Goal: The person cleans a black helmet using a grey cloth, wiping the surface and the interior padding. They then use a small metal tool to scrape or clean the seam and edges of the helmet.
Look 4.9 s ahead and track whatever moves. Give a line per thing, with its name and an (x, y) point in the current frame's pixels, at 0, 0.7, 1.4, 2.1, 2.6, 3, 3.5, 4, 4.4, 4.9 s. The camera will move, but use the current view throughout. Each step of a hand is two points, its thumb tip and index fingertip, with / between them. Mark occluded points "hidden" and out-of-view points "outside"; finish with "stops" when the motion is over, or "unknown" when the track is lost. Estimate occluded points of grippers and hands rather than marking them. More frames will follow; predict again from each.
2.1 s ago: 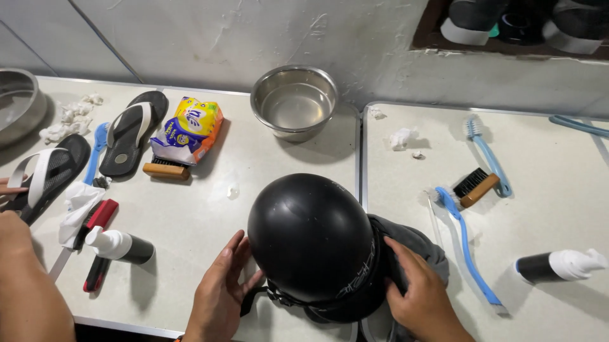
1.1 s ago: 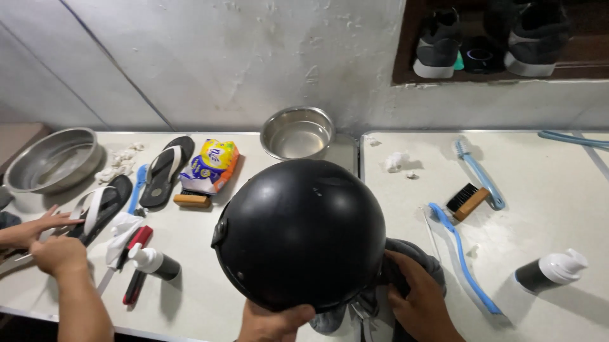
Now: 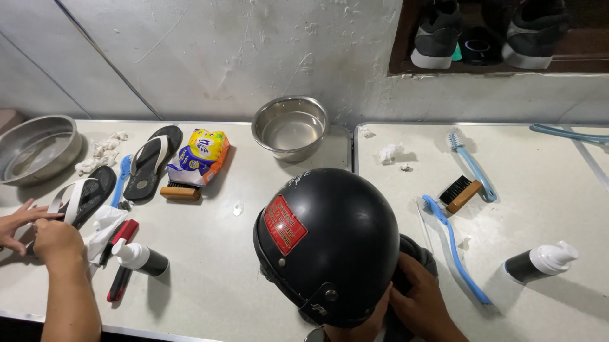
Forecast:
black helmet: (326, 247) (360, 246) (361, 261) (354, 267) (326, 242) (335, 246) (333, 245) stops
grey cloth: (415, 261) (426, 254) stops
left hand: (66, 236)/(51, 226) (68, 232)/(58, 220) (67, 222)/(61, 218) (217, 248)/(209, 240) (348, 288)/(328, 257) (363, 298)/(350, 270) (357, 298)/(343, 271) (350, 296)/(332, 264) stops
right hand: (382, 279)/(381, 249) (423, 256)/(407, 226) (404, 209)/(401, 196) (410, 230)/(407, 238) (384, 292)/(393, 251) (365, 319)/(377, 279) (369, 307)/(374, 283) (375, 311)/(370, 290) (384, 303)/(393, 269) (396, 294)/(390, 262)

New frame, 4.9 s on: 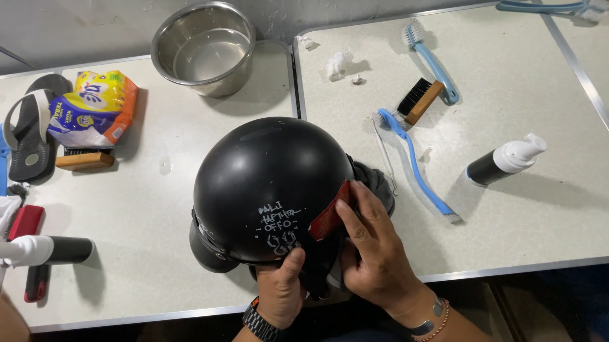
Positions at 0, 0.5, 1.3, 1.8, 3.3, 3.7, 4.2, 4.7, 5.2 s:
left hand: (300, 248)/(278, 214) (307, 246)/(289, 218) (307, 251)/(296, 218) (308, 250)/(299, 221) (306, 250)/(297, 219) (304, 250)/(294, 217) (309, 246)/(291, 215) stops
right hand: (353, 236)/(339, 205) (354, 224)/(346, 184) (337, 212)/(346, 154) (336, 207)/(345, 152) (327, 234)/(350, 163) (324, 240)/(352, 165) (322, 242)/(354, 162) (320, 251)/(354, 162) (303, 243)/(351, 160)

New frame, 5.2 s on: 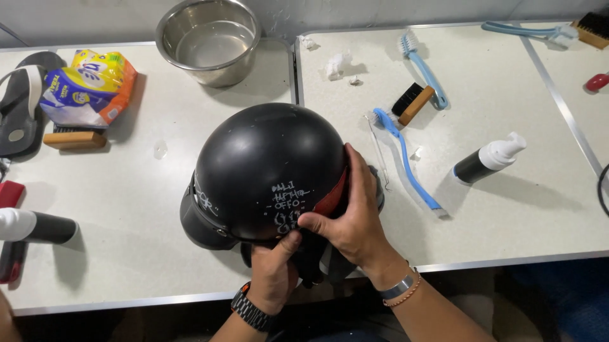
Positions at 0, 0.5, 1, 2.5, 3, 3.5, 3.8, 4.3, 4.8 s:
black helmet: (268, 175) (242, 178) (228, 193) (211, 222) (288, 181) (275, 161) (265, 149) stops
grey cloth: (341, 261) (345, 214) (334, 220) (338, 214) (334, 234) (330, 253) (342, 231) (338, 225) (337, 224)
left hand: (296, 232)/(285, 200) (207, 230)/(227, 208) (160, 224)/(192, 211) outside (212, 135)/(227, 127) (251, 208)/(195, 135) (219, 190)/(183, 127) (237, 211)/(178, 147) (237, 214)/(177, 150)
right hand: (301, 220)/(349, 146) (369, 185)/(369, 165) (348, 175)/(349, 185) (352, 158)/(333, 151) (349, 151)/(324, 161) (339, 174)/(320, 175) (329, 216)/(320, 202) (339, 224)/(326, 217) (341, 225)/(329, 215)

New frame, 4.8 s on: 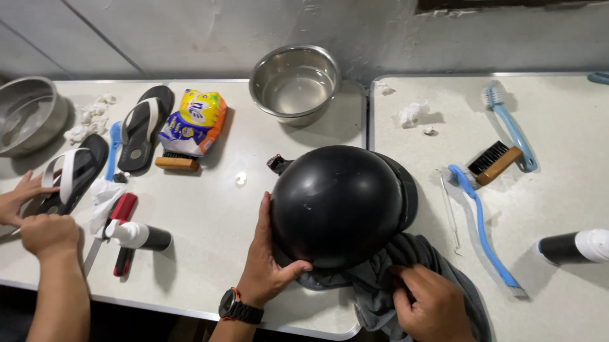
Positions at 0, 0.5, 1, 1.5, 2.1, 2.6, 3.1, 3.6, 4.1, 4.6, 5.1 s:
left hand: (310, 265)/(264, 196) (310, 263)/(265, 199) (311, 262)/(266, 196) (310, 262)/(267, 198) (310, 264)/(267, 199) (310, 263)/(266, 199) (310, 263)/(267, 198) (309, 263)/(266, 198) (303, 261)/(266, 200) (301, 238)/(282, 177) (343, 204)/(340, 152)
right hand: (404, 284)/(392, 271) (428, 281)/(435, 249) (424, 291)/(451, 260) (426, 296)/(467, 255) (428, 295)/(479, 264) (428, 294)/(459, 271) (424, 296)/(465, 255) (420, 297)/(467, 255) (422, 295)/(467, 255) (420, 295)/(460, 259) (421, 296)/(454, 257)

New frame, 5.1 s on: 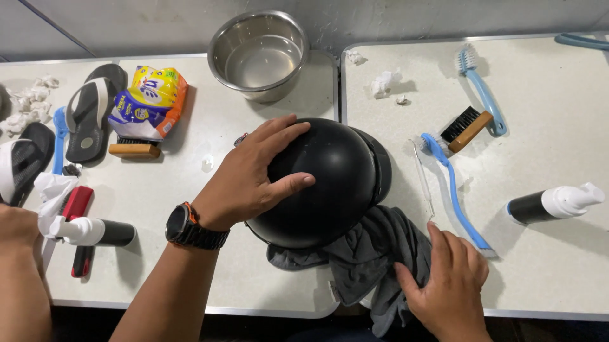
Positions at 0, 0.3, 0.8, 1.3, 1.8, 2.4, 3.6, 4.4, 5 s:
black helmet: (314, 183) (317, 183) (319, 184) (317, 187) (320, 186) (324, 185) (326, 178) stops
bright blue curved brush: (454, 192) (454, 192) (454, 192) (454, 192) (454, 192) (451, 183) (455, 151) stops
thin metal pick tool: (423, 183) (423, 183) (423, 183) (423, 183) (423, 183) (423, 183) (410, 188) (423, 186) (421, 187)
left hand: (311, 180)/(307, 124) (343, 187)/(325, 118) (313, 128)/(323, 121) (310, 131)/(320, 123) (306, 132)/(319, 123) (306, 134)/(317, 125) (304, 138)/(314, 124) (304, 142)/(312, 124) (303, 145)/(310, 126)
right hand: (399, 267)/(430, 227) (399, 266)/(420, 232) (387, 267)/(408, 228) (306, 255)/(317, 200) (324, 262)/(316, 237) (465, 229)/(452, 207) (430, 218)/(423, 208) (434, 219)/(432, 206) (437, 219)/(433, 203)

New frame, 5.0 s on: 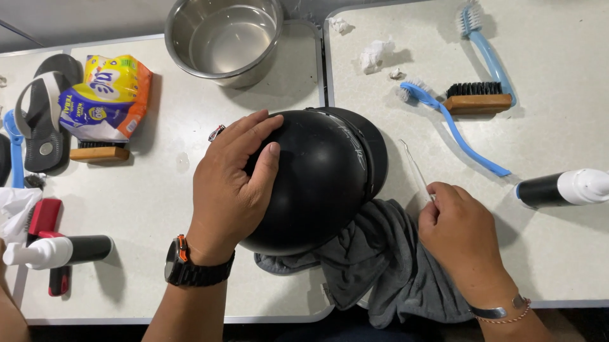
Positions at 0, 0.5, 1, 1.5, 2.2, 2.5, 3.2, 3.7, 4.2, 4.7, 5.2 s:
black helmet: (306, 181) (306, 176) (303, 181) (302, 180) (301, 175) (301, 174) (304, 183) (304, 187) (305, 183) (302, 157) (316, 161)
thin metal pick tool: (418, 173) (411, 168) (409, 168) (408, 171) (405, 166) (406, 166) (406, 167) (406, 173) (406, 170) (404, 165) (407, 160)
left hand: (273, 146)/(281, 120) (292, 160)/(283, 119) (292, 162)/(278, 121) (286, 160)/(277, 124) (318, 208)/(274, 122) (316, 201)/(273, 122) (283, 173)/(266, 128) (282, 173)/(267, 129) (283, 171)/(267, 132) (285, 170)/(266, 122) (287, 168)/(270, 121)
right hand: (435, 208)/(431, 190) (432, 204)/(428, 186) (433, 203)/(426, 186) (434, 201)/(427, 186) (436, 197)/(428, 185) (435, 196)/(429, 185) (433, 197)/(425, 185) (432, 199)/(423, 188) (431, 197)/(423, 187) (431, 194)/(424, 183) (432, 186)/(423, 171)

